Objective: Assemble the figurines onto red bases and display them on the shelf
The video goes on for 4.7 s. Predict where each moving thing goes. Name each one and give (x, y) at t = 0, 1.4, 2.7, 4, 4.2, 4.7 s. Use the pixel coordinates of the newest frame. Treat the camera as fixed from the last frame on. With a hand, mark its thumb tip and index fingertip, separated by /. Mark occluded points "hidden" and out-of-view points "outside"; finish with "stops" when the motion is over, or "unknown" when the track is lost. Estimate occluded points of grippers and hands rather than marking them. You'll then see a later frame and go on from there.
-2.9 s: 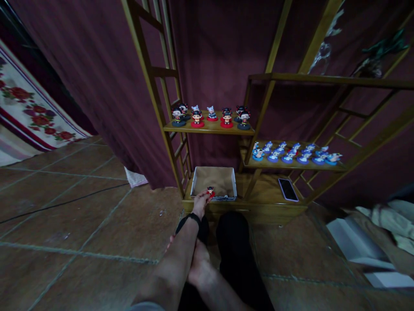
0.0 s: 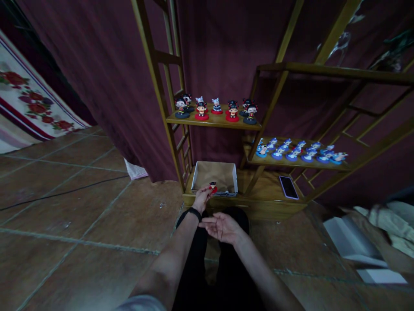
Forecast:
left hand: (213, 190)/(212, 186) (217, 192)/(215, 188) stops
right hand: (215, 215)/(205, 218) (220, 190)/(220, 187) (217, 191)/(219, 190) stops

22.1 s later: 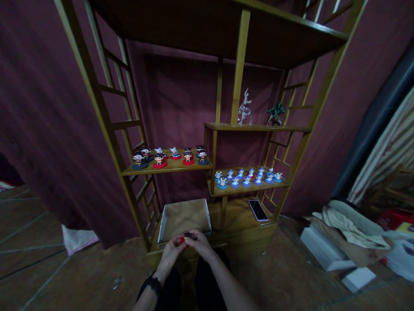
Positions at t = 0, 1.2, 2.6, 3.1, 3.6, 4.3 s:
black-haired figurine with red base: (184, 238) (178, 244) (176, 205) (184, 215) (188, 223) (189, 233)
left hand: (189, 242)/(186, 237) (185, 245)/(182, 246) (180, 210)/(179, 199) (183, 223)/(185, 212) (184, 231)/(187, 221) (189, 236)/(190, 232)
right hand: (185, 240)/(186, 237) (183, 246)/(182, 242) (182, 208)/(182, 203) (185, 217)/(185, 213) (185, 226)/(188, 221) (189, 234)/(191, 231)

